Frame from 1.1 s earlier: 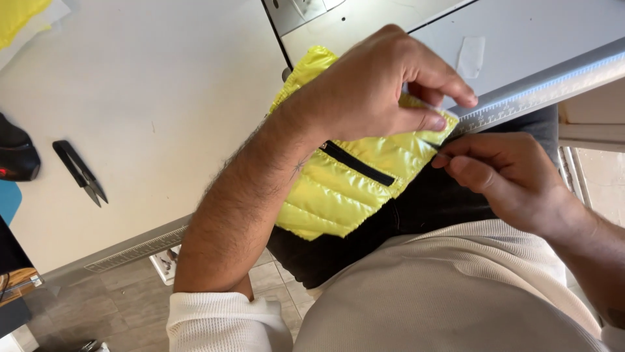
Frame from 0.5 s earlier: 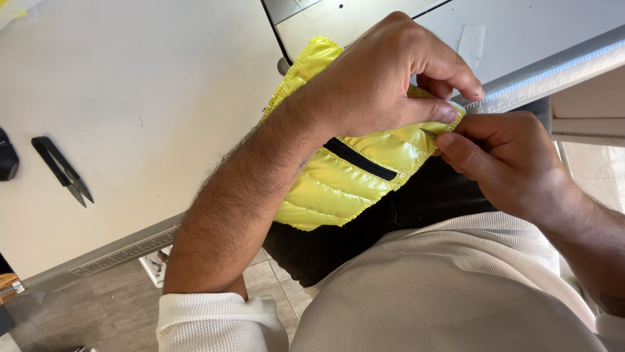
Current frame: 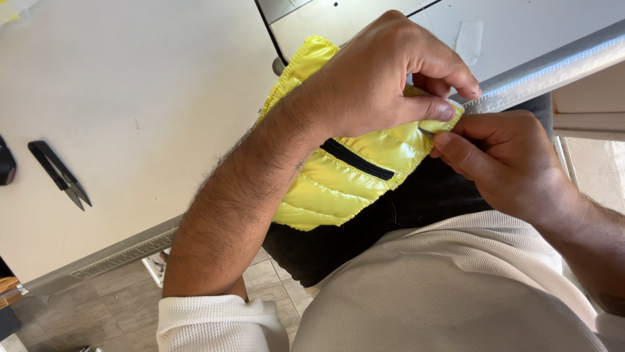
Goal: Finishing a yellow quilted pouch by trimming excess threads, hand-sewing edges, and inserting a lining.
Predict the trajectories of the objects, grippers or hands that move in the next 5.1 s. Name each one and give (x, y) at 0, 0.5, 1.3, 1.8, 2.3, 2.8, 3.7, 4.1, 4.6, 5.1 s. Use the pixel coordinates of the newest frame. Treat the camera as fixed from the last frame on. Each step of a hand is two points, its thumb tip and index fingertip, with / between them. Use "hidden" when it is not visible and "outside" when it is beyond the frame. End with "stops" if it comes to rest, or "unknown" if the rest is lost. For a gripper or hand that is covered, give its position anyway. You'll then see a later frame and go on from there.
yellow quilted pouch with black zipper: (340, 140) (338, 140) (323, 153) (301, 125) (218, 112) (213, 124) (233, 147) stops
small metal cutting tool: (430, 133) (461, 137) (427, 177) (402, 206) (456, 205) (418, 208) (310, 222) (313, 224) (296, 218) (294, 218)
small yellow fabric scrap: (444, 116) (448, 102) (287, 94) (180, 89) hidden hidden hidden hidden hidden hidden
left hand: (457, 116)/(477, 96) (466, 96)/(479, 81) (318, 57)/(323, 66) (294, 137)/(267, 106) (252, 167)/(248, 140) (258, 235)/(270, 248) (271, 232)/(282, 242) stops
right hand: (437, 136)/(442, 163) (470, 139)/(454, 145) (414, 168)/(423, 149) (390, 197)/(400, 165) (430, 196)/(430, 179) (396, 215)/(394, 204) (315, 219)/(313, 241) (312, 217)/(311, 236) (301, 216)/(303, 236) (299, 216)/(303, 239)

